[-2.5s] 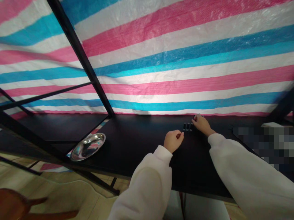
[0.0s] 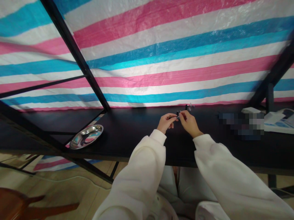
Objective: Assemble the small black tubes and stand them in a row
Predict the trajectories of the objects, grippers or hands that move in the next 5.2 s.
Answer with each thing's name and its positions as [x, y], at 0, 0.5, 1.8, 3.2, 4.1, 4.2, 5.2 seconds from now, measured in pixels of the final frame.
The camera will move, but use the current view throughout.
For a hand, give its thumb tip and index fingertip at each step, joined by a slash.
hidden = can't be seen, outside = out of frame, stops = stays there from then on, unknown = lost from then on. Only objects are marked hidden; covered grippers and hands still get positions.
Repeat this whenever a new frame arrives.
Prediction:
left hand: [177, 118]/[176, 117] [178, 118]/[177, 117] [180, 119]/[178, 120] [173, 120]/[171, 120] [174, 118]/[173, 118] [174, 118]/[174, 118] [172, 122]/[170, 119]
right hand: [180, 115]/[179, 115] [180, 116]/[178, 116] [179, 118]/[174, 116] [187, 114]/[182, 113] [194, 111]/[188, 110] stops

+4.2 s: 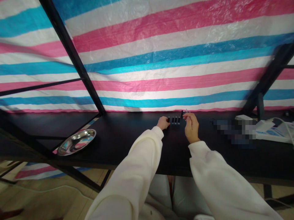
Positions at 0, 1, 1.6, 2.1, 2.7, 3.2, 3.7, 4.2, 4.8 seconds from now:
right hand: [189, 118]/[184, 117] [188, 118]/[183, 117] [189, 118]/[184, 118] [191, 118]/[185, 117] [191, 116]/[192, 116] [185, 116]/[188, 116] [186, 115]/[187, 117] [186, 113]/[185, 115] [182, 114]/[182, 113]

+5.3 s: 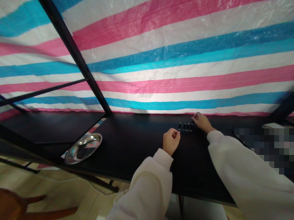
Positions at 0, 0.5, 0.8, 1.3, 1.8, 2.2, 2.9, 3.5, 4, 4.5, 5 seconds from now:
small black tube: [193, 121] [194, 121] [196, 116] [191, 120] [185, 129] [182, 135] [182, 133] [182, 132] [182, 134] [181, 137] [176, 131]
left hand: [179, 133]/[179, 136] [179, 133]/[179, 136] [179, 133]/[179, 136] [184, 133]/[182, 131] [187, 139]/[185, 138] [185, 136]/[184, 135] [185, 134]/[185, 132] [184, 133]/[184, 131] [188, 136]/[187, 134] [191, 138]/[190, 136] [179, 135]/[178, 135]
right hand: [193, 118]/[194, 118] [194, 120]/[195, 119] [196, 118]/[199, 118] [191, 122]/[193, 121] [184, 134]/[184, 132] [192, 128]/[189, 129] [188, 132]/[188, 135] [188, 132]/[187, 135] [189, 132]/[187, 131] [188, 135]/[182, 130] [197, 131]/[191, 129]

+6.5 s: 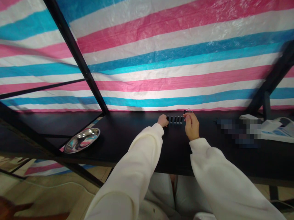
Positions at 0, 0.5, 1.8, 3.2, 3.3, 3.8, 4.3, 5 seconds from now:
small black tube: [185, 112] [185, 112] [185, 112] [185, 112] [185, 112] [185, 112] [183, 113] [186, 105]
left hand: [168, 124]/[168, 124] [169, 125]/[168, 124] [169, 127]/[168, 128] [174, 128]/[171, 134] [175, 128]/[172, 134] [175, 129]/[172, 135] [176, 130]/[173, 136] [175, 127]/[171, 134]

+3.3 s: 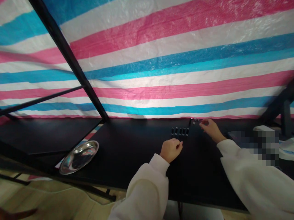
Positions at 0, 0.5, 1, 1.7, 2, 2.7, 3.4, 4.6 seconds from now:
small black tube: [190, 122] [190, 122] [189, 123] [194, 117] [195, 127] [184, 139] [184, 142] [197, 142]
small clear cap: [194, 123] [193, 123] hidden hidden hidden hidden [181, 141] [184, 141]
left hand: [181, 143]/[178, 150] [182, 144]/[179, 151] [183, 145]/[179, 152] [182, 143]/[178, 151] [181, 140]/[177, 148] [183, 140]/[182, 141] [181, 139]/[182, 140] [183, 140]/[183, 137]
right hand: [200, 124]/[201, 121] [192, 124]/[194, 120] [188, 122]/[190, 121] [191, 119]/[191, 117] [192, 127]/[190, 121] [186, 138]/[178, 132] [185, 139]/[177, 135] [194, 135]/[188, 131]

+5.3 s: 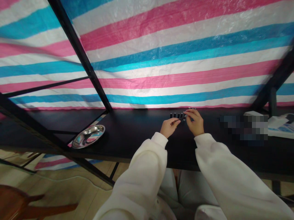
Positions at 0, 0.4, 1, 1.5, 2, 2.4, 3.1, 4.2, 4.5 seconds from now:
small black tube: [189, 117] [190, 117] [187, 121] [184, 121] [182, 121] [179, 118] [172, 114] [161, 118] [162, 116]
left hand: [180, 122]/[180, 121] [180, 121]/[180, 121] [179, 121]/[179, 124] [179, 121]/[179, 123] [178, 121]/[179, 123] [177, 119]/[176, 120] [175, 115]/[174, 117] [163, 123]/[162, 123] [164, 121]/[163, 121]
right hand: [188, 116]/[183, 113] [189, 117]/[183, 113] [184, 120]/[180, 115] [183, 122]/[177, 116] [182, 122]/[176, 118] [183, 119]/[178, 113] [180, 121]/[176, 116] [185, 117]/[181, 115] [187, 117]/[183, 114]

